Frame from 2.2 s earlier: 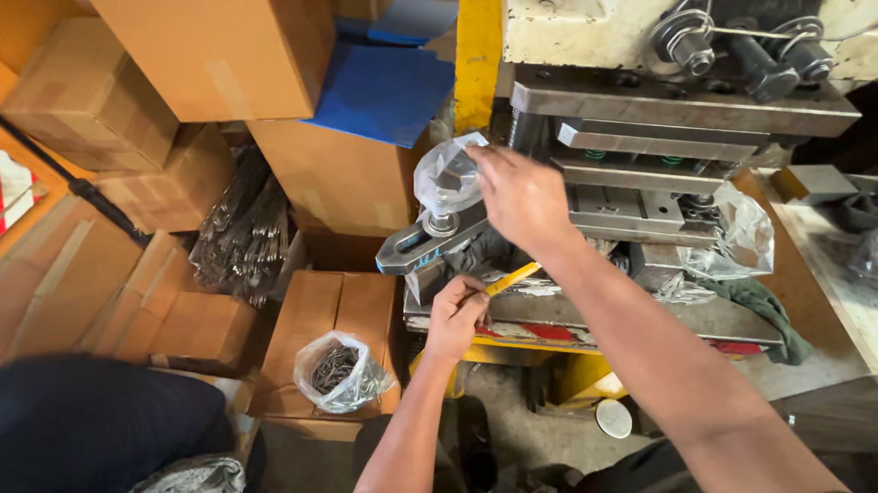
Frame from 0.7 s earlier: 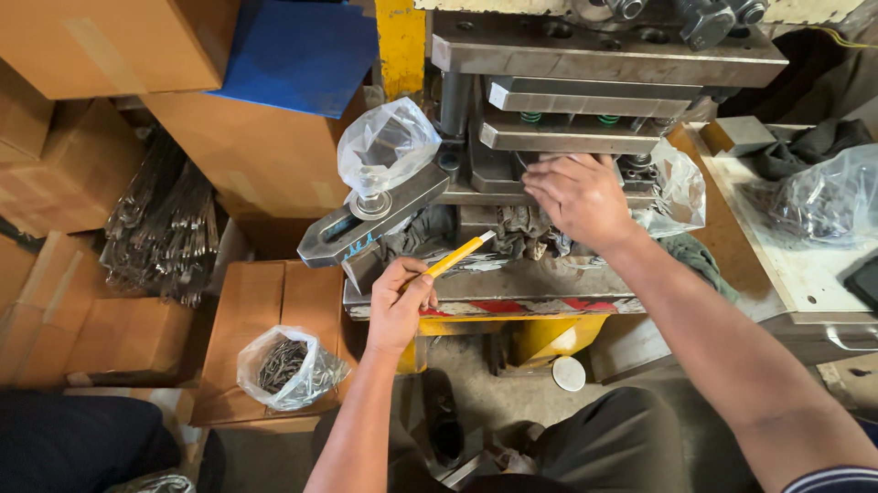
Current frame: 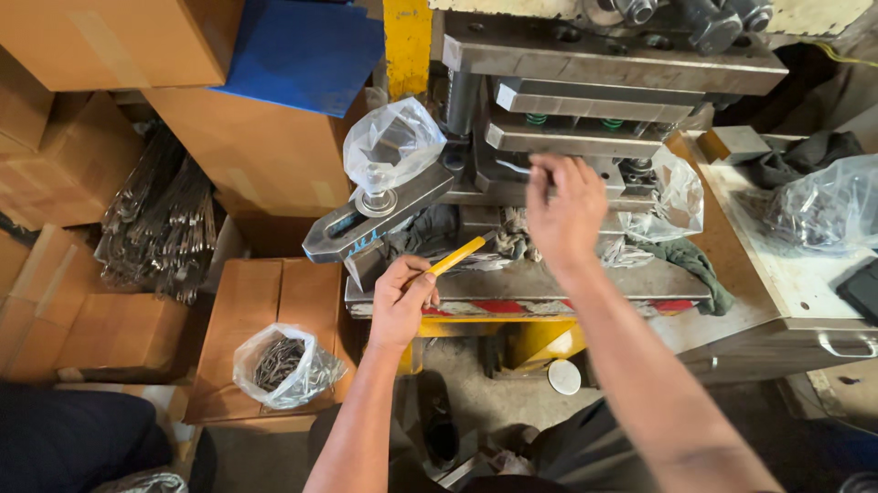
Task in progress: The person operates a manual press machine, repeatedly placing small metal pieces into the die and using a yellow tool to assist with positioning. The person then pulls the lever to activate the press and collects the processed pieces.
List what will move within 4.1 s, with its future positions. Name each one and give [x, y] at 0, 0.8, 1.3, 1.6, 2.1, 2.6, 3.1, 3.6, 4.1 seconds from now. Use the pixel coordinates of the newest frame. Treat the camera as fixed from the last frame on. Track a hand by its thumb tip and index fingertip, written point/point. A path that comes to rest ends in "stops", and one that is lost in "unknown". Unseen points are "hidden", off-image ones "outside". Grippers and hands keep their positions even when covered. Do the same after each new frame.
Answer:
small flat metal strip: [513, 167] [501, 161] [493, 157] hidden hidden hidden hidden hidden hidden
right hand: [537, 166]/[537, 161] [511, 199]/[499, 176] [500, 188]/[502, 174] [493, 218]/[496, 153] [506, 200]/[516, 135] [507, 202]/[527, 154] [512, 274]/[515, 266] [496, 276]/[504, 270] [521, 262]/[526, 256]

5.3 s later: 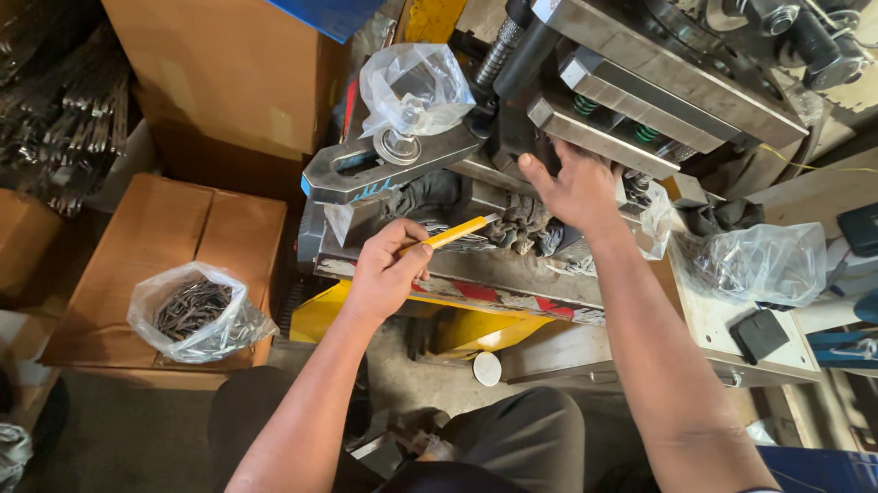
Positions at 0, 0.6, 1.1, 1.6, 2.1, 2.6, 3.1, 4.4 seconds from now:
yellow-handled flat tool: [457, 231] [456, 229] [457, 229] [522, 206] [599, 176] [581, 169] [588, 168] [491, 233]
left hand: [428, 247]/[426, 245] [427, 245]/[426, 245] [423, 251]/[422, 249] [485, 226]/[488, 220] [577, 182]/[578, 181] [559, 175]/[560, 170] [570, 171]/[571, 166] [453, 239]/[454, 234]
right hand: [523, 163]/[553, 126] [526, 181]/[564, 125] [524, 184]/[561, 121] [556, 263]/[566, 243] [564, 270]/[566, 257] [568, 272]/[570, 257] [570, 272]/[573, 257] [632, 223]/[650, 194]

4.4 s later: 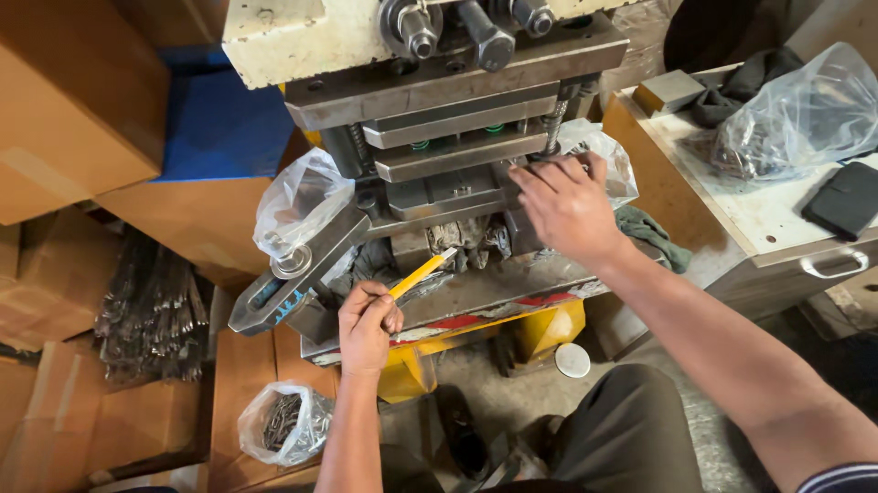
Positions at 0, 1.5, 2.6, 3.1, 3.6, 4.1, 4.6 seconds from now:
right hand: [520, 199]/[512, 168] [502, 186]/[497, 179] [438, 189]/[456, 139] [432, 191]/[452, 137] [455, 209]/[466, 150] [505, 304]/[516, 262] [501, 308]/[516, 263]

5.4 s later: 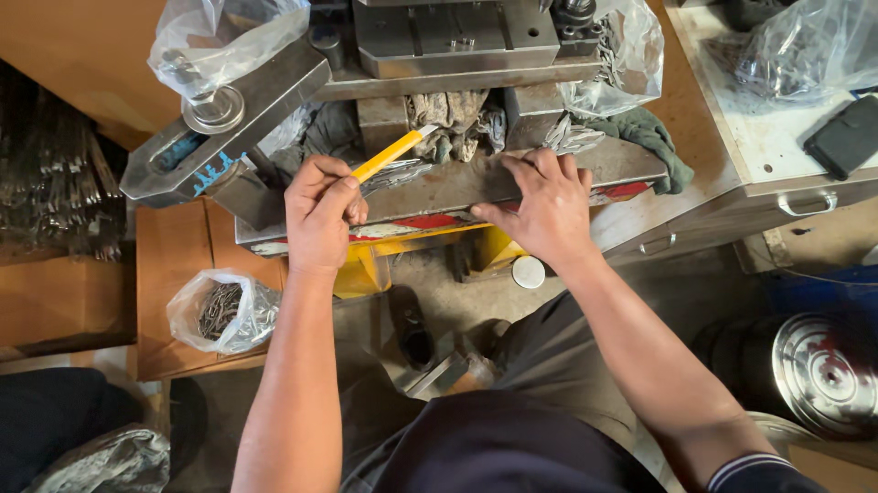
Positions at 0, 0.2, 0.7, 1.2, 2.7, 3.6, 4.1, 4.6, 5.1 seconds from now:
yellow-handled flat tool: [390, 153] [389, 154] [389, 153] [392, 156] [376, 157] [370, 157] [365, 158] [362, 160] [360, 164]
right hand: [480, 214]/[508, 162] [486, 218]/[503, 167] [500, 211]/[511, 179] [516, 208]/[520, 194] [410, 36]/outside [420, 54]/outside [429, 64]/outside [415, 37]/outside [413, 22]/outside

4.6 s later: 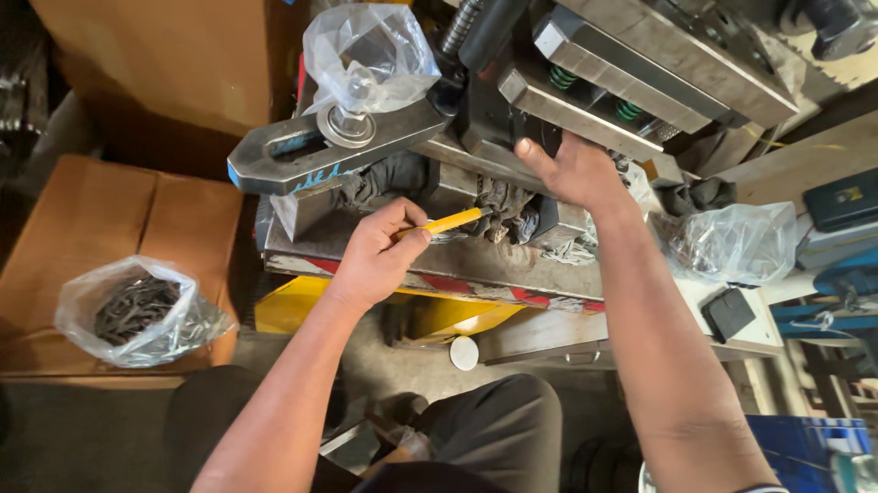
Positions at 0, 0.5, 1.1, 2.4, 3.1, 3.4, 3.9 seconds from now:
yellow-handled flat tool: [454, 220] [450, 223] [453, 220] [464, 218] [592, 222] [562, 183] [573, 188]
left hand: [428, 235]/[425, 235] [430, 236]/[426, 234] [432, 234]/[429, 234] [427, 228]/[426, 226] [565, 206]/[583, 192] [555, 169]/[554, 159] [562, 172]/[556, 165]
right hand: [522, 148]/[559, 107] [526, 138]/[562, 106] [533, 152]/[570, 108] [570, 271]/[581, 257] [578, 272]/[580, 266] [589, 275]/[588, 265] [578, 275]/[579, 264]

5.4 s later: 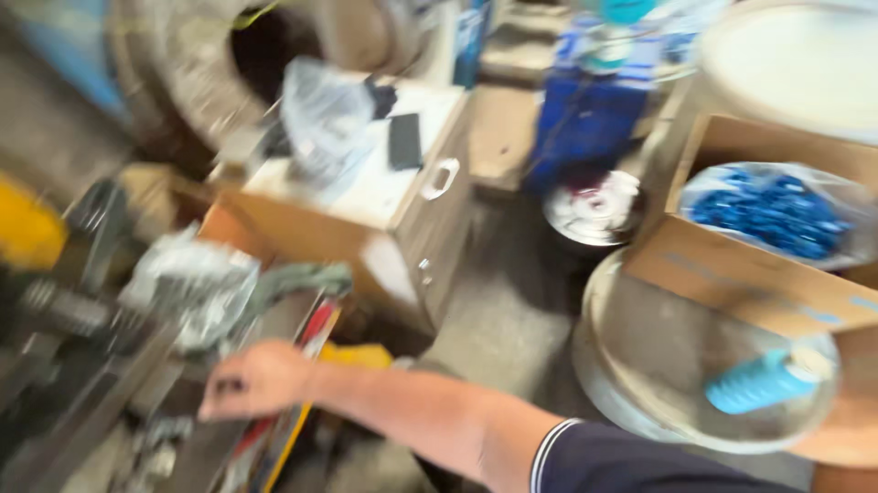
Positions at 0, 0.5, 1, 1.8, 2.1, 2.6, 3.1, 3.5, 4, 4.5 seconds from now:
yellow-handled flat tool: hidden hidden hidden outside outside outside [20, 437] [35, 421] outside outside
right hand: [211, 418]/[219, 402] [210, 421]/[204, 409] [196, 443]/[189, 428] [254, 359]/[259, 353] [258, 353]/[261, 348] [249, 372]/[250, 367] [248, 386]/[253, 372] [251, 392]/[255, 377] [186, 412]/[149, 378] [78, 414]/[24, 396]

